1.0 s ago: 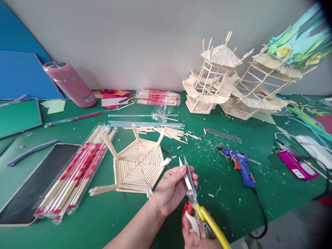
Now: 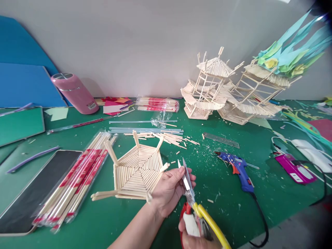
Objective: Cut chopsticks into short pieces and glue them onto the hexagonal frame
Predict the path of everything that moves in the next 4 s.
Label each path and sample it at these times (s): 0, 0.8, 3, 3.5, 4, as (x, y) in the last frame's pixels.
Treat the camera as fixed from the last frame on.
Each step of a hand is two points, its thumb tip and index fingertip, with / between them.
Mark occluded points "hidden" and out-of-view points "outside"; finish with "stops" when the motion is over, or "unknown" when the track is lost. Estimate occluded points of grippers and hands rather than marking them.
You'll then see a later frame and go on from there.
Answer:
scissors with yellow and red handles: (193, 204) (191, 208) hidden (206, 205) hidden
left hand: (187, 169)/(192, 172) (187, 171)/(192, 173) (186, 178)/(191, 178) (189, 179)/(194, 183) (189, 180)/(193, 188)
right hand: (179, 228)/(171, 226) (172, 217)/(166, 219) unknown

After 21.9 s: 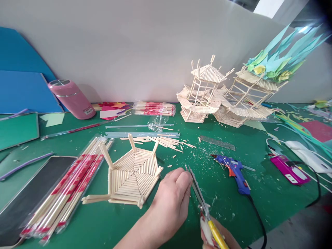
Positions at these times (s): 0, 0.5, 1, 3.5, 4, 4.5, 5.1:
scissors with yellow and red handles: hidden hidden (206, 213) (218, 191) (216, 186) (214, 181) (218, 182)
short wooden chopstick piece: hidden hidden hidden (189, 178) (198, 190) (194, 187) hidden
left hand: (189, 182)/(193, 193) (191, 182)/(195, 194) (189, 181)/(193, 190) (186, 180)/(189, 187) (196, 192)/(199, 199) (195, 184)/(193, 193) (197, 188)/(197, 194)

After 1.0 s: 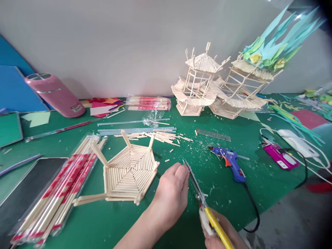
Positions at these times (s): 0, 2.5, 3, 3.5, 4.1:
scissors with yellow and red handles: (204, 203) (215, 182) (214, 177) (212, 173) (215, 174)
short wooden chopstick piece: hidden (186, 171) (196, 183) (192, 180) hidden
left hand: (186, 174)/(191, 183) (184, 174)/(187, 180) (194, 185)/(197, 191) (193, 177)/(191, 186) (195, 181)/(195, 186)
right hand: (197, 228)/(203, 226) (208, 203)/(211, 201) unknown

